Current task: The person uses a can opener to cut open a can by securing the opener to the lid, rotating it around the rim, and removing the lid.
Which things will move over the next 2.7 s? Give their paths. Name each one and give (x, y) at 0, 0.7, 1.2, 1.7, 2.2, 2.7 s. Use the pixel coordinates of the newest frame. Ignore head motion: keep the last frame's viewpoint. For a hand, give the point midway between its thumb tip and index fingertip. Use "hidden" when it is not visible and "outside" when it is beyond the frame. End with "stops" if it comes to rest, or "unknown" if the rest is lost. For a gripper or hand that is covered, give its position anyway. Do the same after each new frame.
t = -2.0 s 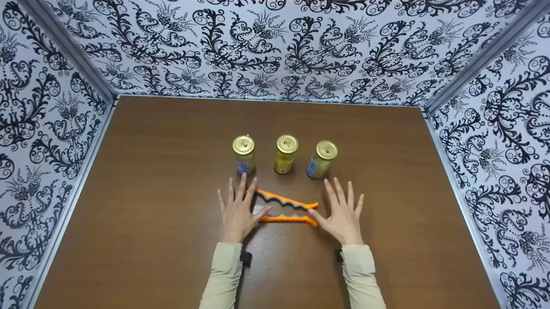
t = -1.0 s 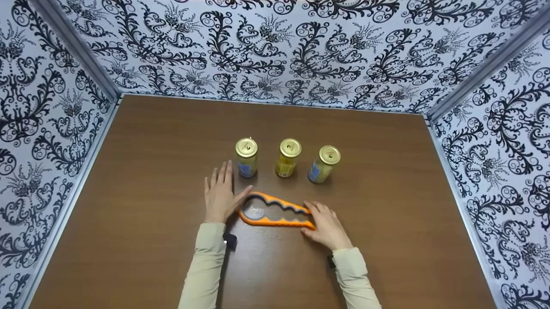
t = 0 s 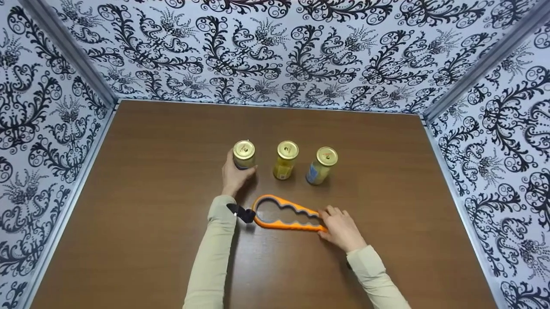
orange jar opener: (288, 215) (300, 212) (312, 195) (310, 179) (299, 171) (284, 171)
glass jar with blue label: (245, 161) (244, 165) (239, 170) (249, 176) (258, 180) (272, 182)
gold metal lid: (244, 149) (243, 153) (238, 158) (249, 164) (259, 168) (274, 173)
left hand: (249, 160) (247, 163) (246, 172) (255, 179) (267, 180) (274, 185)
right hand: (322, 226) (335, 216) (350, 208) (350, 192) (341, 181) (325, 178)

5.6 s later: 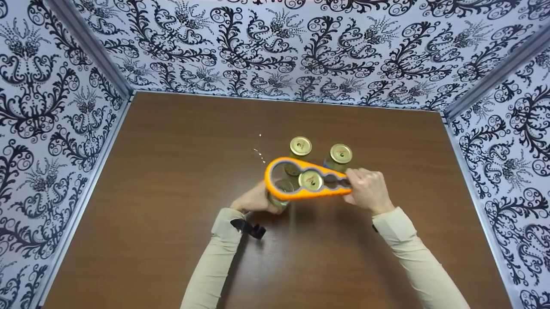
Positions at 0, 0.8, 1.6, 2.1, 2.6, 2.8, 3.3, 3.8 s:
orange jar opener: (308, 180) (324, 186) (320, 191) (319, 193) stops
glass jar with blue label: (281, 192) (265, 176) (260, 155) (261, 149) stops
gold metal lid: (311, 180) (327, 187) (321, 192) (320, 194) (318, 196) stops
left hand: (285, 203) (272, 181) (266, 161) (267, 151) (267, 150) (264, 148) (248, 154) (246, 171)
right hand: (351, 187) (364, 204) (357, 211) (355, 213) (352, 214) (352, 215) stops

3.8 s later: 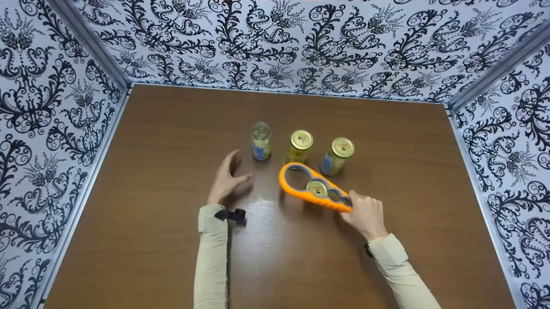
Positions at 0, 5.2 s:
orange jar opener: (316, 188) (305, 190)

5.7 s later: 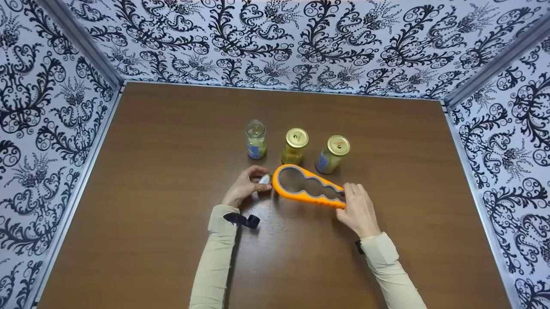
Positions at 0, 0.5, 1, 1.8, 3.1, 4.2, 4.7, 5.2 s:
orange jar opener: (310, 187) (316, 186) (320, 188) (320, 190) (331, 192) (335, 194) (337, 191) (341, 186)
gold metal lid: (265, 179) (254, 174) stops
left hand: (270, 183) (260, 176) (261, 177) (261, 175) (280, 166) (298, 155) (296, 157) (295, 163)
right hand: (346, 202) (350, 203) (354, 205) (353, 207) (364, 210) (366, 214) (367, 212) (372, 207)

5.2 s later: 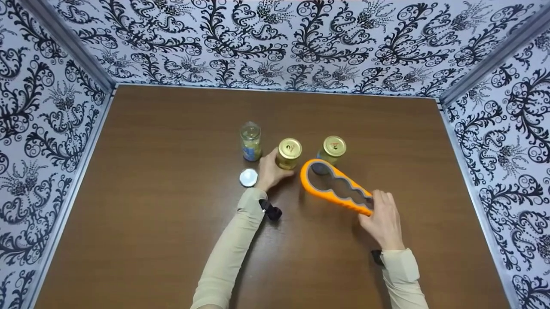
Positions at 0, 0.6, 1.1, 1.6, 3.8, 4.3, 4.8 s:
orange jar opener: (338, 187) (334, 179) (322, 174) (311, 177) (303, 195) (305, 198) (317, 189)
glass jar with yellow contents: (288, 159) (290, 170) (298, 181) (305, 189) hidden hidden (295, 194)
gold metal lid: (290, 149) (294, 161) (302, 172) (309, 179) (306, 193) (307, 197) (319, 188)
left hand: (291, 164) (295, 176) (301, 188) (308, 193) unknown
right hand: (369, 208) (368, 197) (359, 190) (350, 190) (344, 190) (342, 192) (351, 191)

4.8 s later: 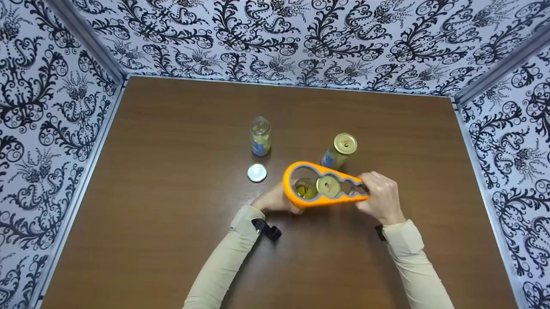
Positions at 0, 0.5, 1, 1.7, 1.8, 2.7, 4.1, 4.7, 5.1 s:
orange jar opener: (326, 186) (339, 185) (340, 185) (337, 188) (337, 188) (336, 190) (329, 192) (321, 191) (318, 189)
glass jar with yellow contents: (303, 191) (296, 186) (296, 171) (298, 152) (299, 151) (296, 140) stops
gold metal lid: (327, 185) (340, 187) (341, 186) (339, 189) (338, 189) (338, 191) (330, 194) (322, 192) (319, 189)
left hand: (307, 203) (304, 195) (302, 181) (302, 161) (302, 160) (299, 148) (286, 163) (297, 184) (307, 185)
right hand: (360, 190) (370, 196) (370, 197) (367, 200) (367, 201) (366, 204) (358, 206) (351, 204) (348, 202)

